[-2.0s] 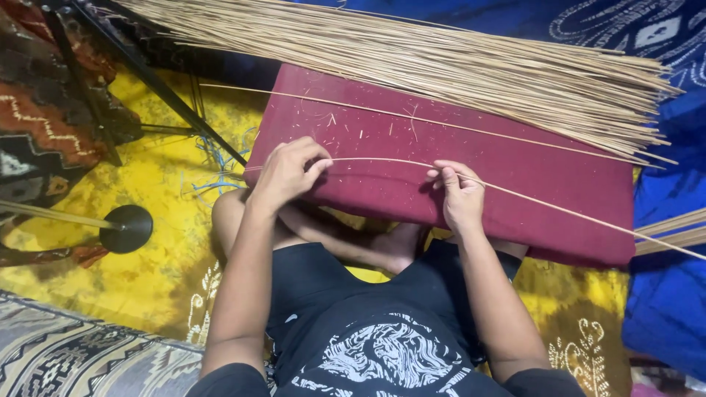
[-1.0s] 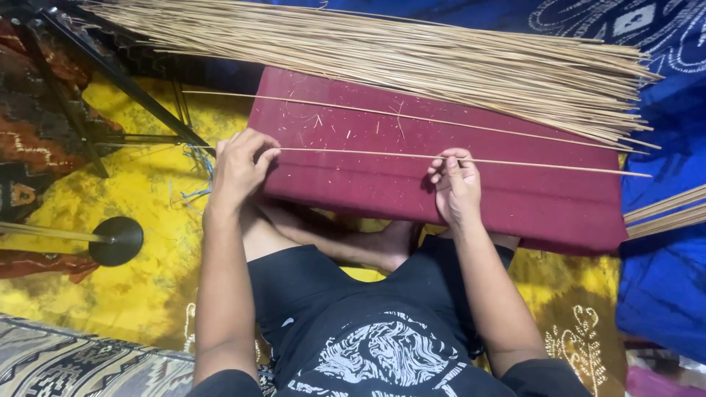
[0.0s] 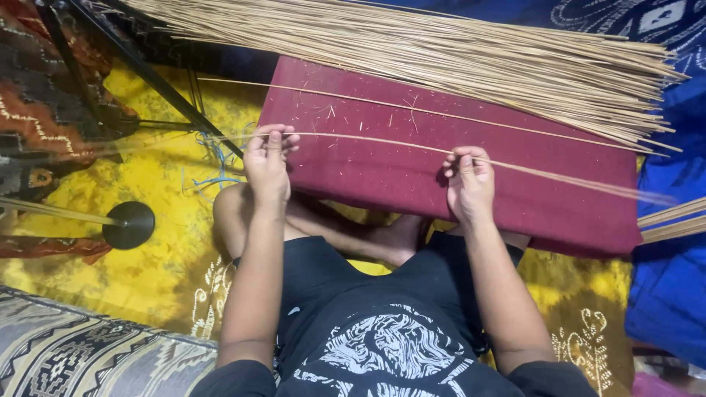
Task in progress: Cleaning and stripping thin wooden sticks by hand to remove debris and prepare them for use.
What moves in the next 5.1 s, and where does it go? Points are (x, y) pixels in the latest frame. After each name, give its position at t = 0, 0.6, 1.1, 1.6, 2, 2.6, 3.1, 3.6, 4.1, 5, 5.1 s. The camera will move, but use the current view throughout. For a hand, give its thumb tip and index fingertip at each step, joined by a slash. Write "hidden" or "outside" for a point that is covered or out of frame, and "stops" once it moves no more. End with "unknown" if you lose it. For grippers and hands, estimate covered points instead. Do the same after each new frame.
thin wooden stick: (370, 138) (368, 138) (376, 145) (392, 162) (384, 159) (390, 159) (394, 159) (338, 151) (375, 145) (420, 149) (420, 145)
left hand: (272, 131)/(281, 128) (272, 119)/(273, 115) (243, 118)/(244, 117) (208, 120)/(209, 116) (180, 143)/(154, 130) (248, 136)/(249, 134) (257, 139)/(260, 132) (324, 151)/(326, 147) (294, 144)/(297, 117) (326, 141)/(324, 139) (327, 143)/(326, 142)
right hand: (469, 152)/(462, 151) (600, 178)/(602, 177) (621, 188)/(630, 189) (654, 205)/(663, 200) (665, 217)/(697, 205) (574, 201)/(576, 200) (546, 189)/(554, 180) (451, 177)/(453, 173) (491, 173)/(490, 170) (455, 166)/(453, 162) (456, 165)/(455, 161)

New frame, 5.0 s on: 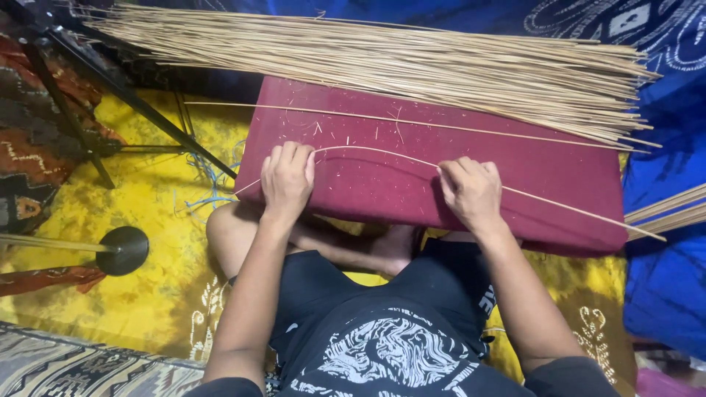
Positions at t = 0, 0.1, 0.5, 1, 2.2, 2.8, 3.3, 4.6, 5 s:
thin wooden stick: (406, 157) (406, 153) (401, 152) (402, 159) (398, 175) (390, 174) (381, 192) (387, 152) (404, 134)
left hand: (314, 154)/(312, 153) (315, 156)/(313, 155) (328, 170)/(326, 169) (276, 155)/(277, 157) (269, 185)/(271, 179) (337, 186)/(343, 186) (365, 199)/(373, 197) (335, 153)/(339, 145) (308, 129)/(318, 122)
right hand: (442, 171)/(439, 168) (442, 170)/(441, 167) (458, 163)/(458, 160) (462, 176)/(459, 176) (465, 194)/(459, 192) (476, 175)/(478, 173) (450, 190)/(453, 190) (621, 183)/(621, 177) (629, 167)/(630, 162)

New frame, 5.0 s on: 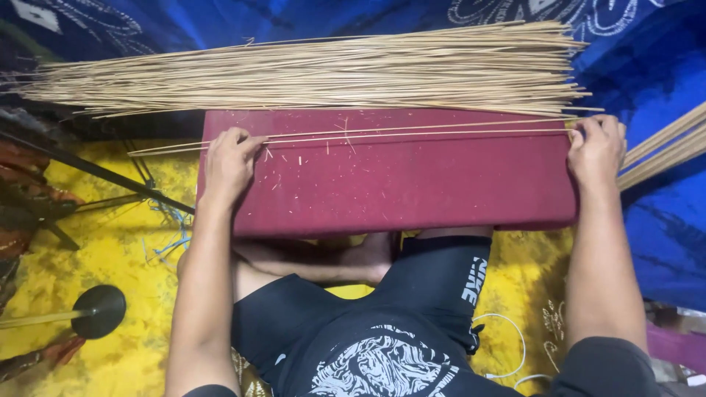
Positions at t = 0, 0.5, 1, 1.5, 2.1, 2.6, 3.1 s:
left hand: (256, 150)/(264, 140) (253, 147)/(254, 136) (254, 144)/(254, 142) (246, 142)/(251, 139) (233, 144)/(240, 133) (251, 126)/(258, 108) (355, 82)/(355, 71)
right hand: (576, 133)/(576, 127) (546, 129)/(549, 123) (504, 133)/(508, 132) (509, 139)/(511, 134) (438, 70)/(442, 61) (445, 67)/(445, 44) (419, 75)/(423, 70)

